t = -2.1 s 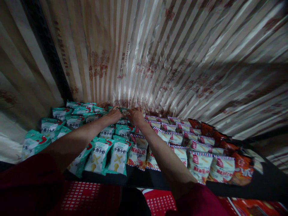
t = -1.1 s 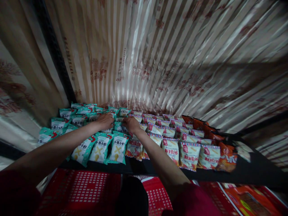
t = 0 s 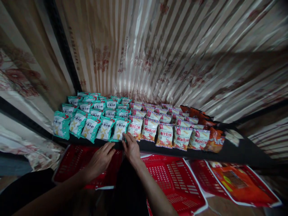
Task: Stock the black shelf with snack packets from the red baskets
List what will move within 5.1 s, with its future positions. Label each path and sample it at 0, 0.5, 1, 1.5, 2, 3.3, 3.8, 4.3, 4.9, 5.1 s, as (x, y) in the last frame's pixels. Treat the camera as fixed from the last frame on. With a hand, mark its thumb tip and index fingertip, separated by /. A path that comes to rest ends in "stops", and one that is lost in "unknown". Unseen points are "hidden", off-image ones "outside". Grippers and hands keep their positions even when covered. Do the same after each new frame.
left hand: (110, 154)/(115, 151) (111, 150)/(115, 146) (128, 151)/(132, 147) (124, 142)/(130, 137) (130, 144)/(135, 140) (131, 143)/(135, 138) (131, 143)/(136, 138) (134, 141)/(139, 135) (134, 104)/(135, 105) (133, 104)/(134, 105)
right hand: (124, 141)/(123, 133) (126, 142)/(124, 134) (140, 141)/(139, 134) (138, 136)/(139, 128) (140, 136)/(140, 128) (137, 110)/(137, 111) (136, 110)/(135, 111) (138, 104)/(137, 104) stops

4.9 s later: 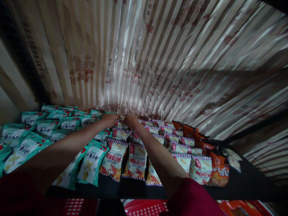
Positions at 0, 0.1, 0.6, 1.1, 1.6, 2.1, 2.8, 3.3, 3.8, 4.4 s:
left hand: (116, 121)/(118, 122) (116, 122)/(117, 122) (114, 122)/(116, 123) (114, 122)/(116, 124) (113, 121)/(114, 124) (114, 123)/(115, 124) (139, 151)/(138, 154) (136, 151)/(137, 152) (131, 151)/(132, 153) (132, 196)/(139, 192)
right hand: (125, 121)/(125, 121) (123, 121)/(125, 120) (125, 117)/(126, 118) (123, 118)/(124, 118) (121, 118)/(125, 119) (126, 117)/(126, 114) (136, 128)/(132, 125) (133, 125)/(133, 125) (138, 130)/(136, 127) (139, 139)/(139, 138)

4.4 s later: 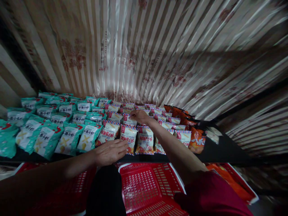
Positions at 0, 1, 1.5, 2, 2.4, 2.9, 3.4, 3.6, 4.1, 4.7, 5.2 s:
white snack packet with striped edges: (128, 138) (125, 139) (124, 139) (121, 139) (121, 139) (123, 138) (123, 138) (124, 138) (123, 141) stops
left hand: (121, 156)/(127, 154) (114, 170)/(121, 164) (108, 170)/(115, 165) (108, 148)/(113, 143) (109, 147)/(113, 143) (117, 154)/(123, 150) (118, 153)/(124, 149) (120, 154)/(126, 150) (138, 163)/(146, 156) (137, 165)/(141, 160) (132, 162)/(137, 159)
right hand: (130, 118)/(130, 118) (131, 141)/(132, 131) (128, 142)/(132, 131) (127, 142)/(127, 131) (127, 143)/(129, 129) (130, 141)/(133, 129) (133, 141)/(133, 131) (144, 140)/(143, 133) (148, 149)/(151, 139) (147, 147)/(154, 137) (145, 145)/(150, 135)

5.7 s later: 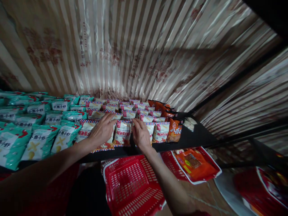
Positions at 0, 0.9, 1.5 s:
white snack packet with striped edges: (123, 133) (125, 135) (122, 141)
left hand: (111, 126)/(117, 121) (116, 136)/(122, 131) (110, 165)/(115, 151)
right hand: (134, 127)/(131, 120) (133, 143)/(130, 136) (133, 136)/(129, 130)

